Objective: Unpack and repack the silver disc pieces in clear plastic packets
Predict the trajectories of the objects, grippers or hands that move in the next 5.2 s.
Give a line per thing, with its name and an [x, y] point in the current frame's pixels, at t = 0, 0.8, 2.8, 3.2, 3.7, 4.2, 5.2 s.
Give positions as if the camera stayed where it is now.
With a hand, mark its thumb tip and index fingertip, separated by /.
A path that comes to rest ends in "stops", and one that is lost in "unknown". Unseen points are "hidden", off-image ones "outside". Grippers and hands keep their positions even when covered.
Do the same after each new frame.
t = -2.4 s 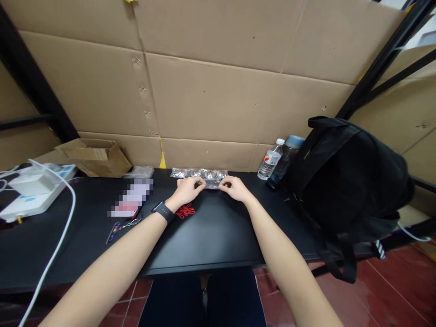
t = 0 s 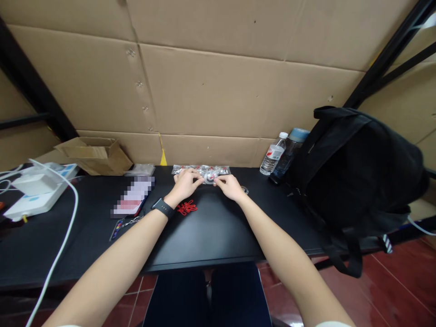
clear plastic packet: hidden hidden [142, 168] [141, 168] [144, 168] [165, 174] [217, 190]
left hand: [204, 179]/[203, 181] [209, 178]/[212, 180] [141, 170]/[141, 171] [139, 168]/[137, 169] [140, 176]/[140, 169] unknown
right hand: [215, 180]/[214, 187] [214, 176]/[215, 183] [230, 172]/[230, 176] [238, 171]/[238, 174] [238, 172]/[238, 176] [238, 172]/[238, 176] [229, 178]/[228, 178]

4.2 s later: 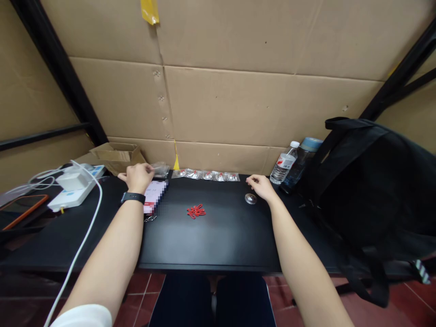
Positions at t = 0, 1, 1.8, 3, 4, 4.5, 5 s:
clear plastic packet: [175, 177] [227, 196] [222, 195] [228, 193] stops
silver disc: [251, 198] [251, 198] hidden hidden [250, 198] [238, 185] [227, 179]
small red plastic peg: hidden hidden hidden hidden hidden [211, 185] [218, 180]
right hand: [247, 180]/[247, 183] [238, 185]/[237, 185] [233, 197]/[219, 199] [229, 201]/[229, 192] [251, 203]/[251, 197] [236, 190]/[236, 185] [224, 187]/[228, 171]

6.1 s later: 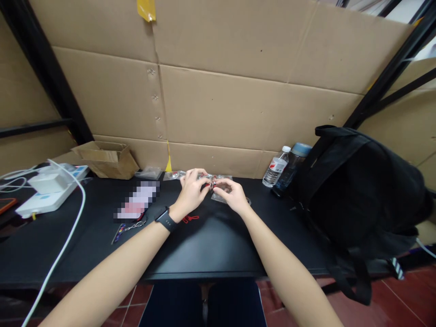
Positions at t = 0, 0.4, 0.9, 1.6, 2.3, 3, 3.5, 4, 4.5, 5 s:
silver disc: [213, 184] [213, 187] [217, 207] [217, 213] stops
silver disc: [248, 202] [248, 202] [246, 201] [243, 201] [243, 196] [215, 185] stops
small red plastic peg: [211, 184] [210, 192] [217, 205] [217, 212] stops
small red plastic peg: hidden hidden hidden [193, 204] [197, 193] [211, 184] [211, 186] hidden hidden hidden
left hand: [210, 185]/[211, 185] [211, 183]/[212, 182] [202, 193]/[199, 196] [195, 203]/[192, 205] [196, 192]/[196, 194] [212, 186]/[213, 187] stops
right hand: [214, 190]/[215, 185] [215, 191]/[216, 193] [219, 202]/[219, 203] [243, 208]/[239, 198] [243, 201]/[238, 191] [213, 196]/[216, 180] stops

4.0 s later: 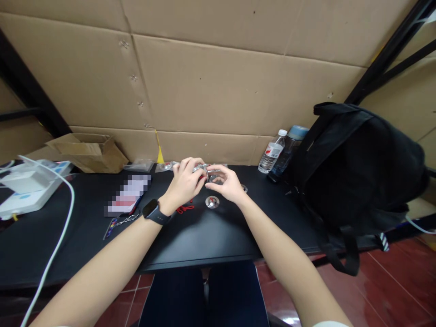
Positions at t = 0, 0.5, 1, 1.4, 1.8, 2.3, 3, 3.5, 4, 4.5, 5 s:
silver disc: [208, 175] [207, 174] [208, 175] [209, 175] [209, 173] [210, 173] [209, 173] [207, 173] [207, 174] [206, 188] [227, 201]
small red plastic peg: hidden hidden hidden hidden [208, 177] [207, 176] [208, 175] [208, 175] [208, 175] [207, 186] [227, 197]
left hand: [204, 177]/[206, 176] [203, 176]/[206, 174] [204, 176]/[205, 176] [204, 177]/[205, 176] [205, 175]/[206, 175] [206, 175]/[205, 175] [206, 176]/[207, 176] [205, 176]/[206, 176] [205, 177]/[206, 176] [209, 192]/[209, 185] [210, 196]/[210, 193]
right hand: [207, 186]/[208, 171] [207, 187]/[210, 171] [206, 186]/[208, 171] [207, 184]/[209, 171] [210, 185]/[212, 170] [212, 184]/[214, 169] [210, 185]/[212, 170] [208, 185]/[211, 172] [210, 177]/[210, 177] [211, 183]/[210, 186] [229, 193]/[228, 195]

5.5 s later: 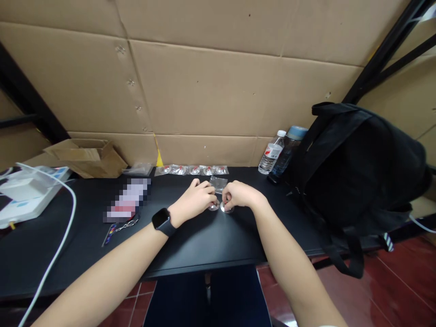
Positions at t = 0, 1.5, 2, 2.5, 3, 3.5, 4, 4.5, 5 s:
clear plastic packet: [219, 184] [219, 184] [219, 184] [219, 184] [215, 189] [216, 196] [213, 187] stops
silver disc: [214, 205] [203, 176] [205, 178] [207, 177] [227, 168] [228, 171] [227, 177] [224, 197] [217, 193]
silver disc: [225, 207] [209, 174] [209, 177] [211, 176] [230, 169] [231, 171] [230, 178] [226, 197] [219, 193]
left hand: [214, 202]/[214, 204] [202, 174]/[204, 177] [204, 176]/[205, 177] [206, 176]/[207, 178] [212, 203]/[215, 193] [208, 205]/[205, 201] [211, 205]/[216, 201] [208, 206]/[220, 203] [207, 207]/[220, 203]
right hand: [228, 209]/[225, 204] [214, 176]/[215, 177] [211, 179]/[212, 170] [207, 188]/[210, 170] [224, 176]/[228, 164] [224, 178]/[227, 165] [226, 186]/[225, 173] [226, 205]/[224, 199] [221, 199]/[218, 195]

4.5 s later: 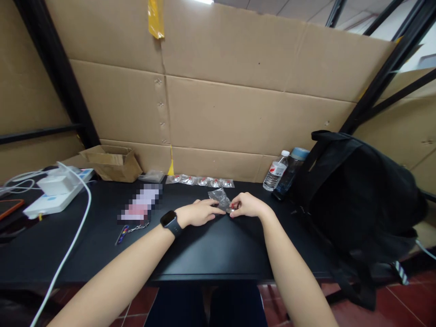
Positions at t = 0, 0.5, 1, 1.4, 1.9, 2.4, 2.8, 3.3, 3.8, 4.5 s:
clear plastic packet: [219, 199] [218, 198] [218, 200] [218, 202] [219, 205] [218, 193] [216, 196] [213, 198] [214, 193] [226, 185]
silver disc: [231, 208] [224, 204] [223, 199] [221, 198] [219, 199] [218, 192] [216, 196] [213, 198] [214, 193] hidden
silver disc: [232, 209] [225, 205] [224, 200] [222, 199] [220, 200] [219, 193] [217, 196] [214, 198] [214, 194] hidden
left hand: [214, 217]/[226, 215] [213, 218]/[226, 215] [210, 219]/[225, 216] [208, 220]/[223, 216] [205, 206]/[213, 200] [210, 197]/[209, 196] [208, 197]/[209, 188] [207, 197]/[212, 198] [208, 194]/[206, 195] [179, 178]/[172, 177]
right hand: [232, 217]/[230, 211] [227, 211]/[224, 206] [222, 204]/[226, 196] [222, 200]/[224, 196] [226, 199]/[222, 198] [223, 198]/[224, 199] [224, 197]/[226, 200] [221, 202]/[216, 199] [219, 193]/[219, 191] [227, 194]/[224, 190]

